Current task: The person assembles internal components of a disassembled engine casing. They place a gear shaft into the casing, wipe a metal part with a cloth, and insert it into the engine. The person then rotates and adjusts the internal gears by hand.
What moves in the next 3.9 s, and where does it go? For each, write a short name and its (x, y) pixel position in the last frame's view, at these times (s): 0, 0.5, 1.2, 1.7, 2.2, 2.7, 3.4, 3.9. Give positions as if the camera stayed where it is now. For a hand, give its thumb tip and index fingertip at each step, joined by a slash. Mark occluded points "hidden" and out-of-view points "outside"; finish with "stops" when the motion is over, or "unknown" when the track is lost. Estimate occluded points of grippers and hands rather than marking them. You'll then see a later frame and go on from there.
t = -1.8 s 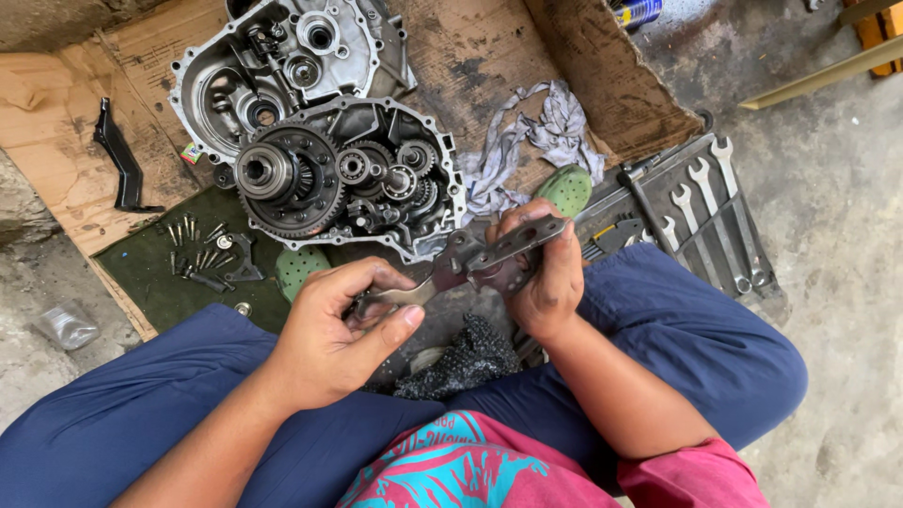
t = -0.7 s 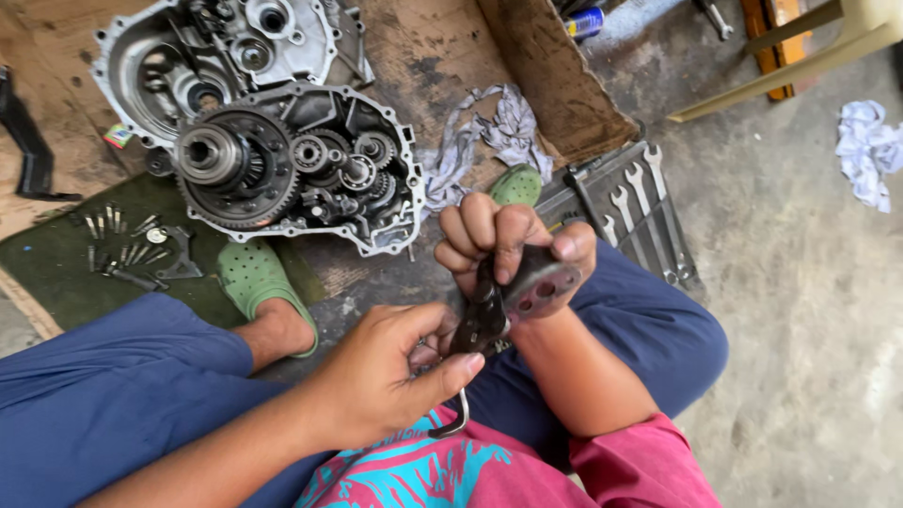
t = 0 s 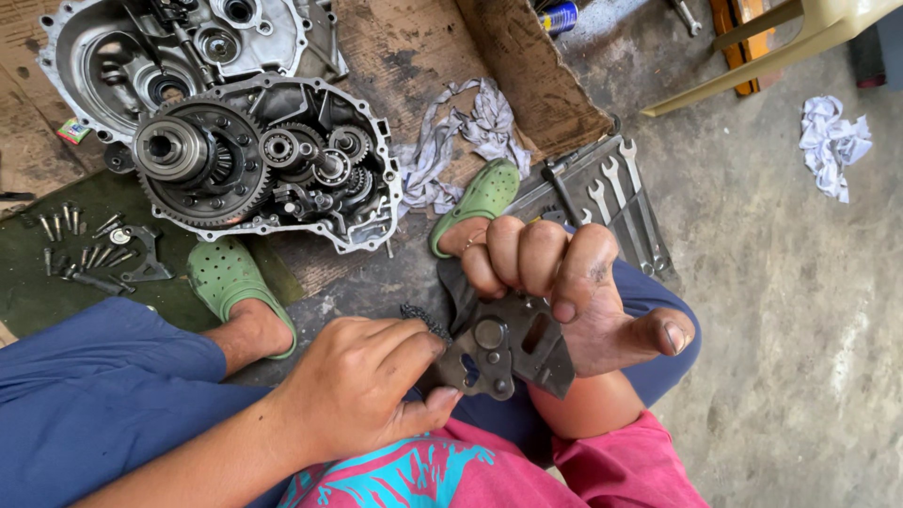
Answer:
metal shift fork with pivot bracket: (494, 346) (437, 284) (414, 300) (425, 322) (439, 352) (433, 339) (425, 316) (432, 315)
left hand: (454, 405)/(433, 354) (416, 333)/(416, 339) (396, 331)/(381, 347) (400, 348)/(381, 367) (412, 375)/(388, 392) (414, 353)/(400, 369) (417, 334)/(412, 335) (442, 318)/(436, 327)
right hand: (691, 324)/(572, 304) (500, 166)/(470, 219) (472, 201)/(460, 195) (483, 221)/(466, 209) (478, 255)/(472, 240) (442, 292)/(433, 275) (427, 281)/(420, 261) (430, 279)/(415, 264)

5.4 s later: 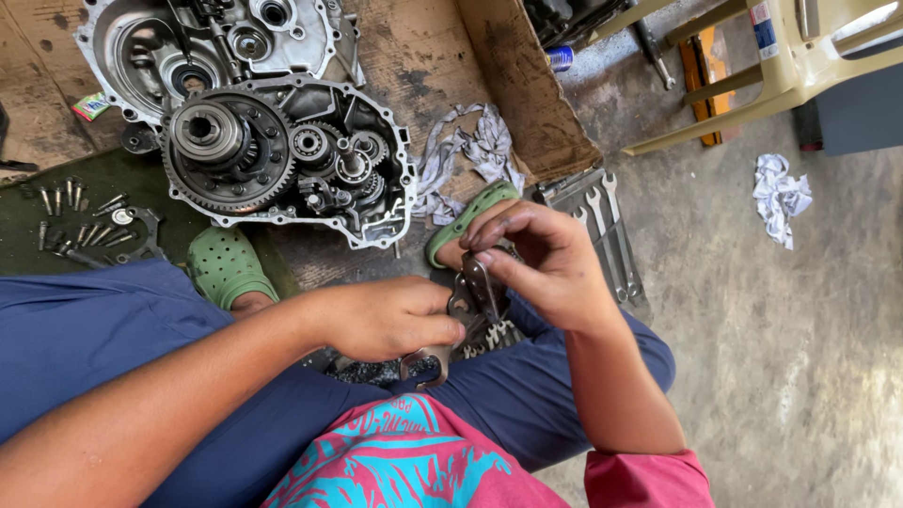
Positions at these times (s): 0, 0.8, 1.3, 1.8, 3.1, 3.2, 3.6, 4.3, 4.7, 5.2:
metal shift fork with pivot bracket: (470, 299) (476, 281) (482, 286) (513, 303) (520, 293) (500, 281) (489, 292) (489, 244) (491, 243) (486, 237)
left hand: (459, 335)/(435, 342) (465, 316)/(445, 331) (478, 321)/(457, 345) (505, 330)/(470, 342) (505, 325)/(474, 345) (488, 306)/(476, 342) (449, 324)/(462, 325) (450, 251)/(458, 237) (447, 251)/(451, 240) (443, 245)/(445, 233)
right hand: (486, 259)/(494, 240) (503, 258)/(490, 229) (507, 255)/(478, 256) (569, 299)/(542, 283) (573, 270)/(557, 251) (551, 260)/(558, 216) (540, 286)/(551, 246) (524, 263)/(546, 218) (523, 260)/(548, 214) (506, 250)/(521, 216)

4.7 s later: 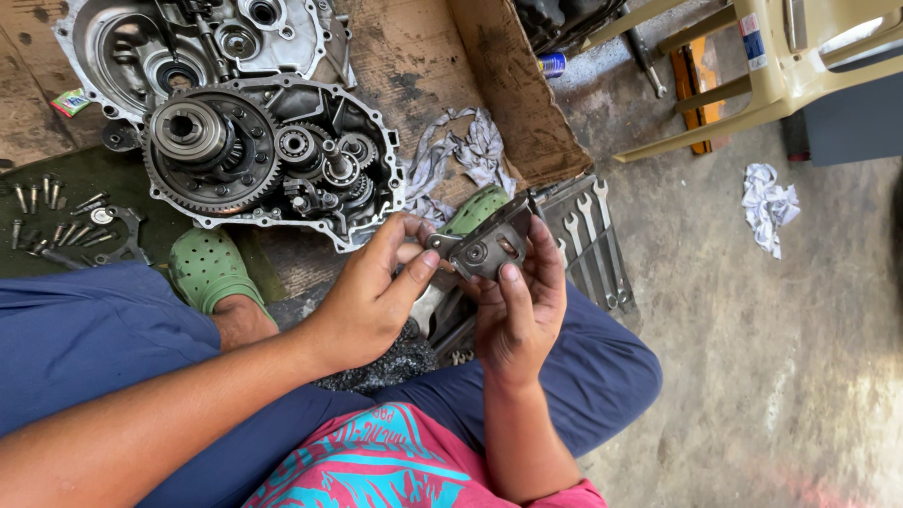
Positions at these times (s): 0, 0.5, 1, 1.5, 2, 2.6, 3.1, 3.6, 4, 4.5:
metal shift fork with pivot bracket: (477, 250) (472, 243) (478, 221) (462, 220) (463, 229) (449, 237) (455, 227) (470, 241) (476, 244) (489, 269)
left hand: (432, 257)/(436, 246) (428, 250)/(431, 239) (433, 257)/(423, 282) (440, 255)/(429, 275) (443, 280)/(416, 283) (460, 317)/(422, 294) (449, 277)/(424, 199) (418, 257)/(447, 213) (434, 283)/(462, 230) (426, 306)/(470, 251)
right hand: (509, 267)/(535, 221) (493, 256)/(509, 222) (510, 236)/(535, 201) (480, 260)/(503, 254) (464, 250)/(475, 240) (454, 256)/(454, 239) (469, 253)/(474, 244) (521, 245)/(528, 233) (517, 230)/(516, 214) (576, 242)/(504, 229)

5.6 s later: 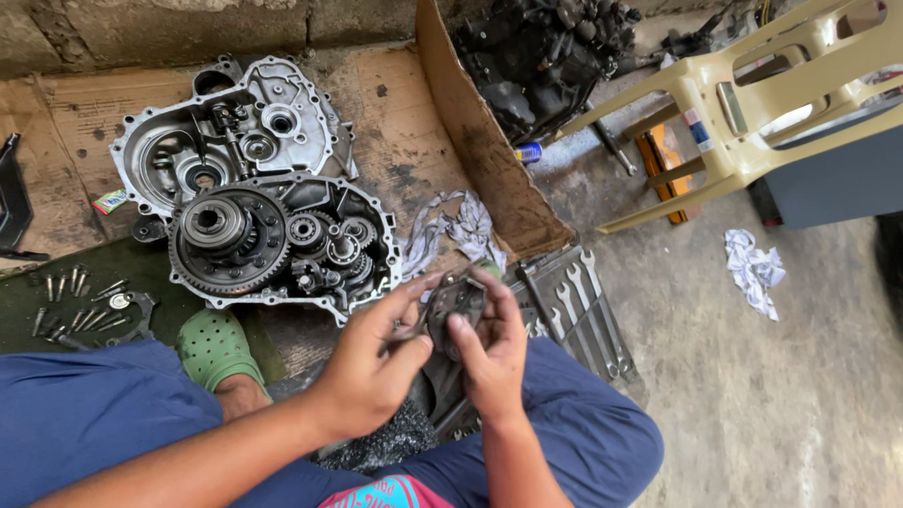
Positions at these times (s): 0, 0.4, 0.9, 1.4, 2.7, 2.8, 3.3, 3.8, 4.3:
metal shift fork with pivot bracket: (449, 309) (451, 334) (456, 344) (464, 348) (505, 346) (504, 343) (456, 348) (438, 310) (430, 288)
left hand: (424, 339)/(438, 277) (451, 391)/(454, 308) (466, 415)/(460, 330) (481, 445)/(456, 313) (472, 429)/(473, 338) (471, 422)/(470, 337) (468, 394)/(450, 291) (437, 341)/(434, 282) (425, 317)/(414, 322)
right hand: (452, 326)/(477, 278) (472, 318)/(458, 290) (465, 334)/(439, 307) (476, 320)/(446, 305) (495, 336)/(464, 341) (493, 338)/(462, 338) (456, 311)/(433, 307) (462, 281)/(442, 279) (457, 265)/(447, 253)

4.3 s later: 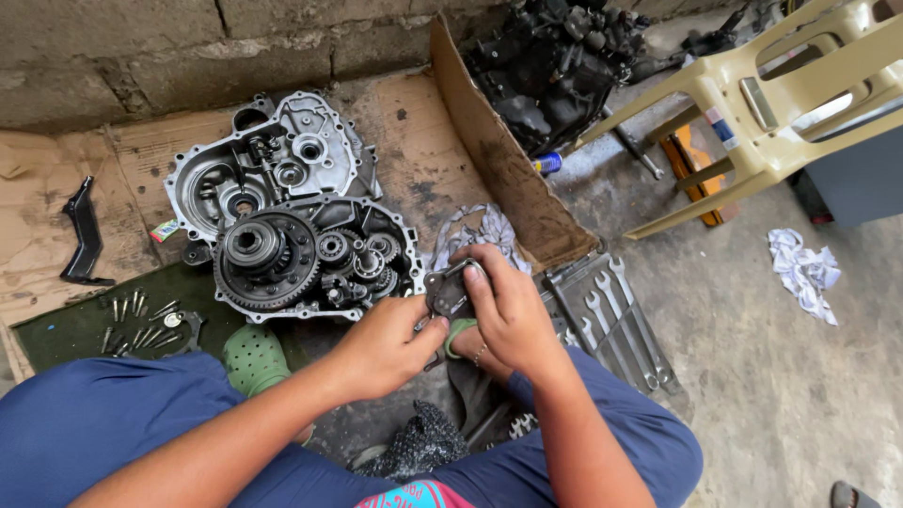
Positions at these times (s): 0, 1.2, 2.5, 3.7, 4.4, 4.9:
metal shift fork with pivot bracket: (447, 294) (436, 304) (442, 310) (464, 314) (451, 290) (380, 238)
left hand: (443, 322)/(434, 328) (422, 296)/(425, 298) (434, 303)/(429, 315) (442, 321)/(447, 323) (434, 317)/(427, 330) (374, 236)/(362, 274)
right hand: (472, 269)/(462, 259) (461, 283)/(448, 270) (455, 292)/(446, 288) (488, 296)/(474, 285) (475, 280)/(457, 258) (399, 235)/(389, 207)

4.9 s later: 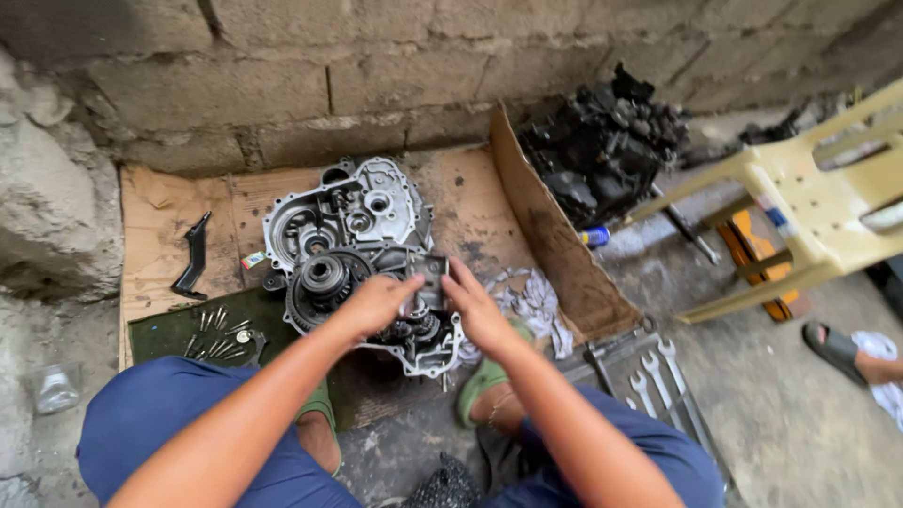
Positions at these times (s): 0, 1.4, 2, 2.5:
metal shift fork with pivot bracket: (427, 282) (375, 203) (350, 184) (352, 157)
left hand: (422, 280)/(408, 313) (368, 207)/(360, 224) (363, 170)/(351, 184) (367, 152)/(355, 162)
right hand: (444, 281)/(438, 256) (396, 192)/(397, 190) stops

